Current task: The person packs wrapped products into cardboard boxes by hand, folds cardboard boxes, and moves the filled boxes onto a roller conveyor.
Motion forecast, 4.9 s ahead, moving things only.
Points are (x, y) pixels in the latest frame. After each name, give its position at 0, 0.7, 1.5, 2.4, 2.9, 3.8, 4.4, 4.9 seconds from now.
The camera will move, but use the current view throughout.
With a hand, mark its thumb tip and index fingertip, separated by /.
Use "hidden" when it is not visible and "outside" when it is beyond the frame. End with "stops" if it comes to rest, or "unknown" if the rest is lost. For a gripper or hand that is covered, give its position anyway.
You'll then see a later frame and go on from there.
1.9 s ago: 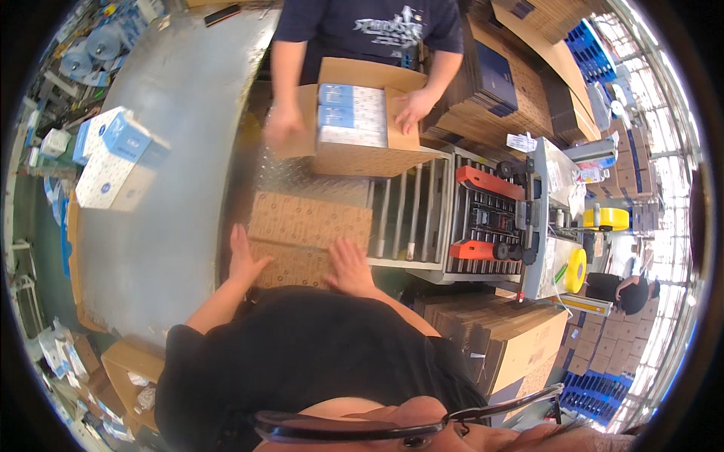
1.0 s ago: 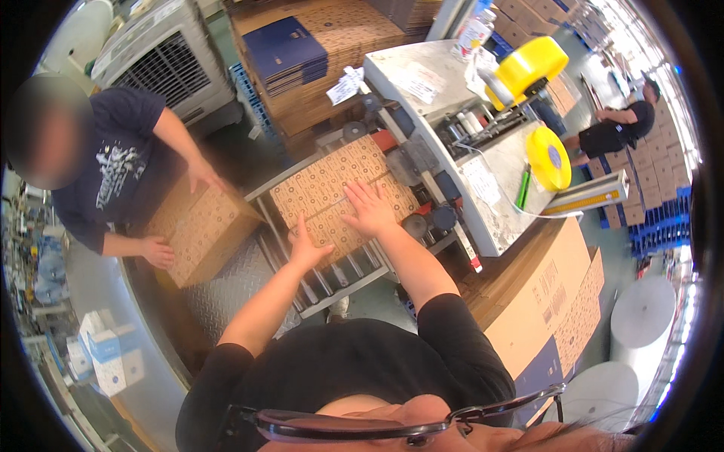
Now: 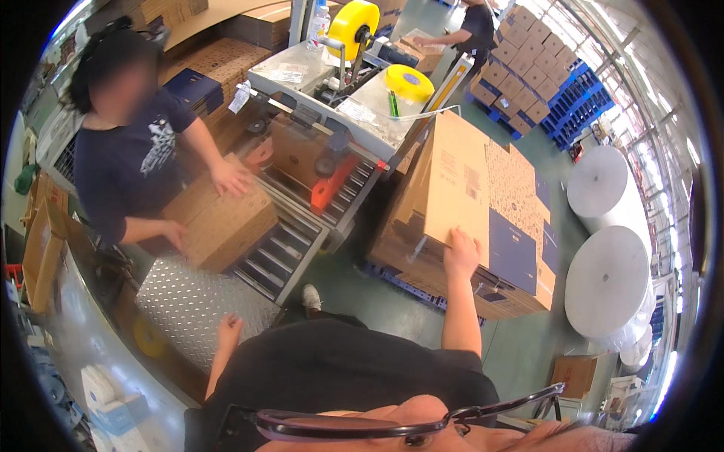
brown and navy cardboard box: (481, 198) (302, 307) (200, 322) (216, 299) (234, 309) (206, 335) (191, 354) (193, 355)
left hand: (242, 321)/(235, 315) (162, 362)/(162, 360) (142, 372)/(134, 390) (245, 388)/(213, 366) (236, 346)/(216, 332) (184, 380)/(190, 369) (170, 393)/(167, 379) (156, 387)/(151, 387)
right hand: (450, 246)/(455, 230) (311, 354)/(298, 364) (235, 304)/(220, 312) (261, 317)/(266, 301) (264, 280)/(241, 264) (242, 328)/(224, 307) (247, 368)/(222, 370) (263, 378)/(247, 375)

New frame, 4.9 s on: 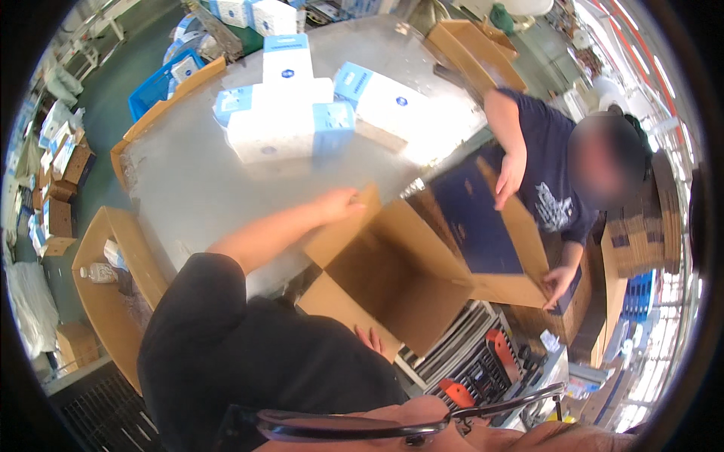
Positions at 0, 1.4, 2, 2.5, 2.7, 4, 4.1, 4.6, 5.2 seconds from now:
blue and white tissue pack: (260, 99) (165, 183) (211, 210) (213, 225) (215, 213) (413, 332) (413, 332) (413, 332) (366, 311)
blue and white tissue pack: (288, 130) (214, 191) (262, 202) (261, 210) (274, 197) (425, 317) stops
blue and white tissue pack: (287, 61) (302, 129) (286, 202) (299, 206) (325, 189) (438, 298) stops
left hand: (359, 207)/(354, 191) (210, 199)/(185, 165) (225, 204)/(207, 182) (219, 203)/(228, 198) (220, 221)/(229, 196) (269, 287)/(264, 273) (276, 286)/(271, 271) (316, 287)/(317, 264) (337, 318)/(337, 313)
right hand: (349, 350)/(353, 332) (327, 153)/(345, 143) (300, 225)/(319, 201) (296, 223)/(302, 206) (315, 238)/(320, 196) (411, 403)/(402, 386) (408, 404)/(404, 393) (443, 373)/(448, 369) (392, 280)/(393, 280)

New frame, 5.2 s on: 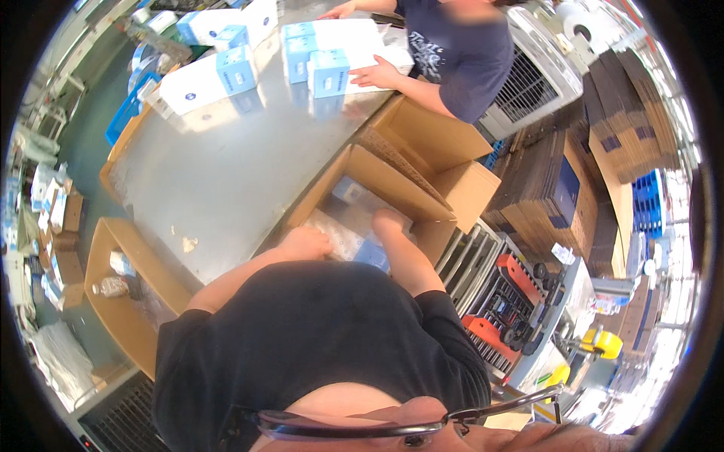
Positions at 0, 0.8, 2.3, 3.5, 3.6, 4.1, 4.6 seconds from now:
blue and white tissue pack: (345, 241) (326, 229) hidden hidden hidden hidden hidden
blue and white tissue pack: (207, 81) (207, 81) (162, 161) (222, 184) (225, 174) (332, 198) (354, 245)
blue and white tissue pack: hidden (248, 41) (188, 126) (234, 152) (239, 143) (382, 178) (363, 219)
blue and white tissue pack: hidden (217, 42) (217, 42) (297, 159) (309, 153) (469, 158) (381, 196)
left hand: (322, 257)/(321, 252) (276, 239)/(270, 224) (164, 165)/(152, 154) (212, 172)/(221, 171) (212, 171)/(216, 155) (316, 255)/(325, 226) (221, 257)/(215, 248)
right hand: (377, 216)/(379, 217) (348, 245)/(345, 216) (221, 95)/(227, 76) (285, 162)/(287, 167) (295, 162)/(294, 157) (459, 236)/(450, 189) (374, 245)/(381, 199)

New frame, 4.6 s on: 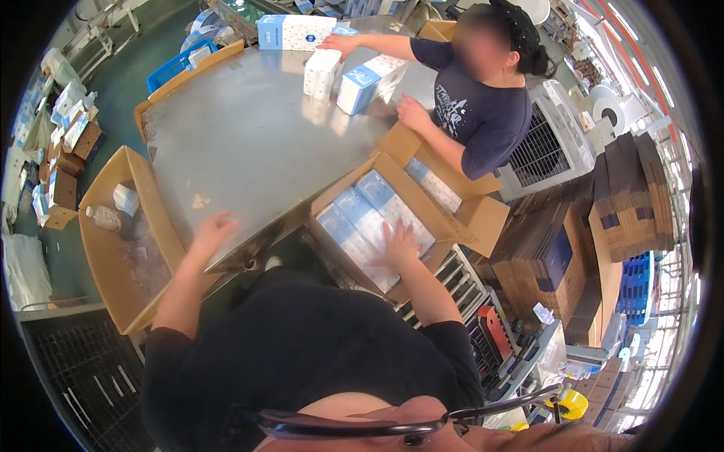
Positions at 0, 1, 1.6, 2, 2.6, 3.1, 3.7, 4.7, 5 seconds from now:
brown and navy cardboard box: (379, 226) (379, 226) (379, 226) (379, 226) (381, 238) (379, 237) (374, 239) (398, 258) (399, 254)
left hand: (231, 222)/(227, 212) (186, 251)/(184, 252) (300, 214)/(300, 206) (327, 225)/(328, 218) (337, 210)/(340, 182) (341, 212)/(346, 192) (320, 251)/(344, 242) (361, 214)/(354, 208) (357, 208)/(350, 202)
right hand: (374, 259)/(391, 219) (374, 282)/(384, 284) (308, 220)/(310, 213) (389, 246)/(388, 244) (373, 219)/(389, 201) (369, 242)/(369, 227) (386, 278)/(396, 260) (378, 289)/(400, 272) (382, 283)/(397, 267)

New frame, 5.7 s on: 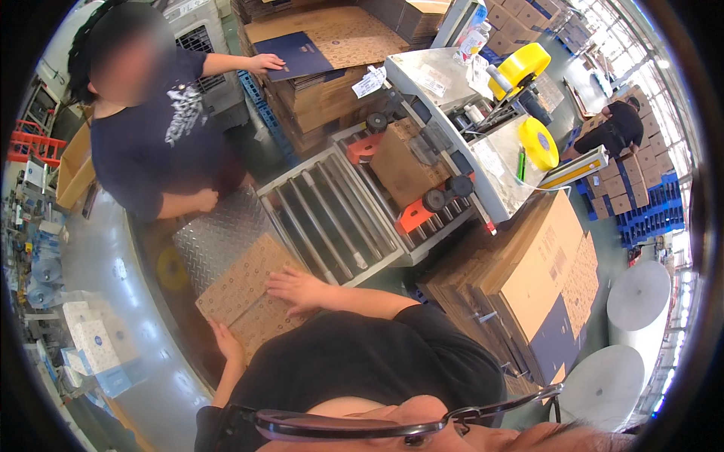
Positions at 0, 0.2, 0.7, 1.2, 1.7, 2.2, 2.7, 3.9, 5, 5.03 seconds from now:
brown and navy cardboard box: (255, 296) (288, 266) (337, 214) (387, 171) (417, 169) (417, 169) hidden hidden hidden hidden
brown and navy cardboard box: (549, 277) (549, 277) (549, 277) (549, 277) (549, 277) (547, 298) (546, 337) (246, 326) (240, 311) (245, 305)
left hand: (222, 324)/(212, 317) (250, 303)/(237, 295) (288, 251)/(276, 242) (345, 194)/(330, 185) (323, 264)/(322, 264) (295, 288)/(293, 279) (287, 341)/(286, 312) (171, 349)/(156, 345) (174, 348)/(170, 339) (177, 346)/(173, 335)
right hand: (291, 316)/(270, 290) (302, 291)/(291, 260) (332, 238)/(329, 209) (381, 189)/(388, 168) (486, 292)/(521, 277) (488, 336)/(503, 325) (507, 379)/(507, 376) (293, 349)/(303, 343) (306, 281)/(316, 267) (314, 280)/(320, 267)

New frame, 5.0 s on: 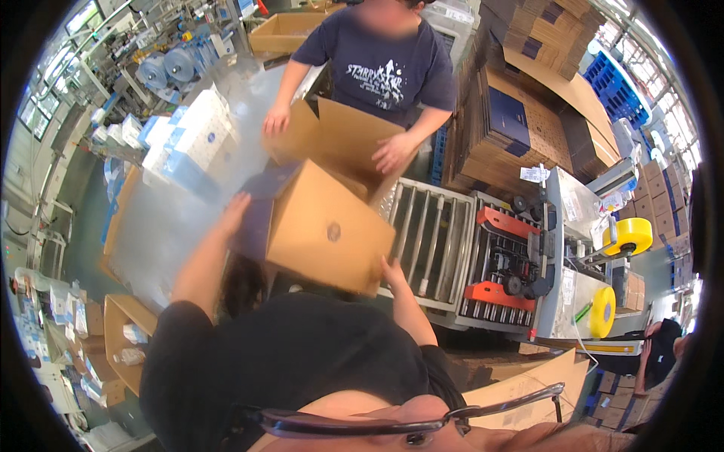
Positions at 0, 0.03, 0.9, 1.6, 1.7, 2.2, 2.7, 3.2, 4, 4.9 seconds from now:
blue and white tissue pack: hidden hidden hidden (114, 150) (114, 150) (109, 157) (132, 150) (137, 161) (130, 203) (91, 163)
blue and white tissue pack: hidden hidden hidden (117, 135) (117, 135) (117, 135) (143, 137) (141, 140) (128, 190) (105, 144)
blue and white tissue pack: hidden hidden hidden (95, 145) (95, 145) (95, 145) (95, 145) (99, 143) (124, 215) (80, 187)
left hand: (248, 196)/(248, 190) (252, 197)/(253, 191) (254, 220)/(250, 213) (263, 209)/(260, 209) (264, 210)/(262, 211) (173, 158)/(166, 155) (181, 142)/(169, 131) (180, 138)/(172, 118) (166, 242)/(164, 234) (171, 212)/(176, 186)
right hand: (378, 258)/(390, 258) (384, 262)/(393, 260) (376, 251)/(397, 225) (330, 284)/(329, 275) (328, 277)/(328, 271) (290, 253)/(296, 247) (261, 196)/(261, 185) (202, 173)/(202, 156) (210, 232)/(210, 202) (231, 185)/(221, 162)

